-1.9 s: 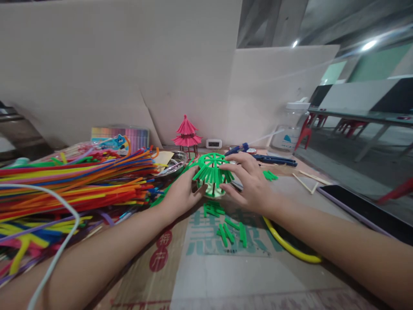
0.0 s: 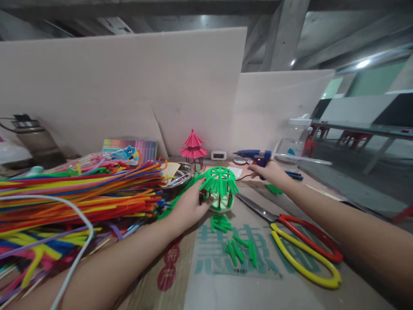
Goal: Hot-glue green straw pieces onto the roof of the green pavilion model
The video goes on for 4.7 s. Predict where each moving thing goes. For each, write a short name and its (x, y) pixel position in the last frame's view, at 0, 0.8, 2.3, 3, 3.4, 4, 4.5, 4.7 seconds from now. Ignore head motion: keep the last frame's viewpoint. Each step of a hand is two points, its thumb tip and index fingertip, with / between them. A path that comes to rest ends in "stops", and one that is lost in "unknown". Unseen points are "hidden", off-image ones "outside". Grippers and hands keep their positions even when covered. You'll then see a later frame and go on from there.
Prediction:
blue hot glue gun: (257, 156) (270, 195) (264, 199) (266, 199) (267, 200) (267, 200) (264, 200) (263, 199)
right hand: (249, 165)/(249, 169) (253, 200)/(253, 202) (250, 203)/(247, 191) stops

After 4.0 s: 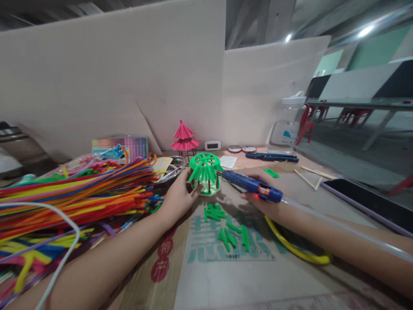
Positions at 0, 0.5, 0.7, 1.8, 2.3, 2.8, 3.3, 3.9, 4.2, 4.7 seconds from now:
right hand: (242, 191)/(239, 179) (241, 191)/(240, 180) (241, 191)/(238, 180) (241, 191)/(238, 179) (240, 192)/(240, 180) (239, 200)/(239, 181) (242, 193)/(243, 181) stops

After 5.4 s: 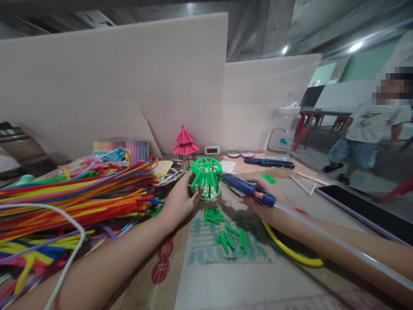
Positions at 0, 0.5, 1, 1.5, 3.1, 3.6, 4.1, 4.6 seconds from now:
blue hot glue gun: (250, 190) (249, 190) (248, 191) (249, 191) (237, 155) stops
short green straw piece: (245, 241) (245, 241) (245, 241) (245, 241) (245, 241) (245, 241) (233, 224) (230, 197)
right hand: (241, 196)/(238, 184) (240, 197)/(240, 186) (239, 198)/(238, 186) (239, 197)/(238, 186) (235, 162)/(241, 165) (250, 227)/(248, 231) (241, 222)/(235, 227) (238, 197)/(241, 206)

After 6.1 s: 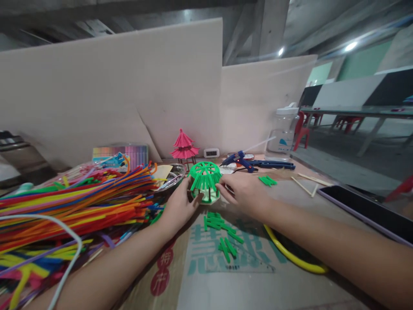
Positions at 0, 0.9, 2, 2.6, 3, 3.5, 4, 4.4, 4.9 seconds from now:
left hand: (204, 192)/(199, 179) (205, 193)/(200, 178) (203, 193)/(201, 181) (203, 193)/(202, 182) (202, 193)/(201, 179) (203, 192)/(202, 187) (203, 193)/(202, 187) (203, 193)/(204, 185) (202, 194)/(203, 190)
right hand: (219, 185)/(224, 190) (219, 190)/(215, 179) (229, 176)/(229, 179) (228, 183)/(224, 184) (229, 173)/(232, 178) (224, 179)/(231, 183) (233, 177)/(230, 180) (222, 186)/(215, 174) (219, 191)/(217, 177)

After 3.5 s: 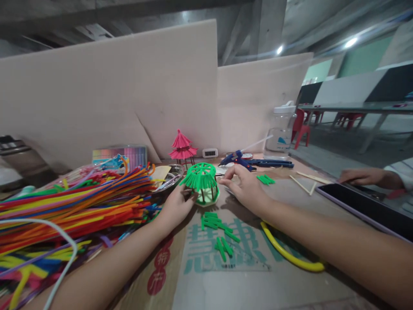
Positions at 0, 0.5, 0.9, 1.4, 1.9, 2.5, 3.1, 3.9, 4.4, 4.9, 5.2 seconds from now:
left hand: (200, 192)/(200, 187) (200, 193)/(200, 187) (200, 193)/(201, 185) (199, 194)/(201, 190) (200, 195)/(199, 195) (199, 195)/(200, 190) (190, 198)/(194, 184) (199, 194)/(200, 189) (197, 194)/(201, 189) (201, 197)/(201, 186) (205, 200)/(201, 189)
right hand: (220, 178)/(227, 183) (229, 177)/(226, 179) (218, 185)/(211, 174) (215, 191)/(213, 177) (215, 191)/(214, 178) (224, 176)/(227, 179) (224, 175)/(227, 179) (225, 169)/(229, 181) (240, 171)/(250, 176) (219, 185)/(213, 175) (214, 195)/(208, 178)

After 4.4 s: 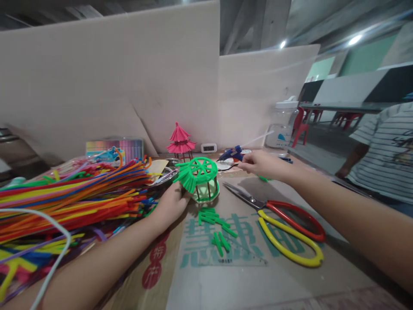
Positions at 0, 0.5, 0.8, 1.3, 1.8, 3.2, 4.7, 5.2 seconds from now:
blue hot glue gun: (234, 153) (234, 153) (234, 153) (234, 153) (234, 153) hidden (239, 192) (240, 192)
left hand: (194, 189)/(198, 184) (198, 192)/(198, 180) (202, 195)/(199, 184) (204, 192)/(198, 181) (204, 193)/(201, 182) (199, 191)/(198, 183) (195, 190)/(193, 185) (194, 190)/(192, 186)
right hand: (239, 166)/(248, 172) (217, 180)/(211, 169) (212, 190)/(206, 173) (236, 185)/(241, 191) (238, 186)/(243, 190) unknown

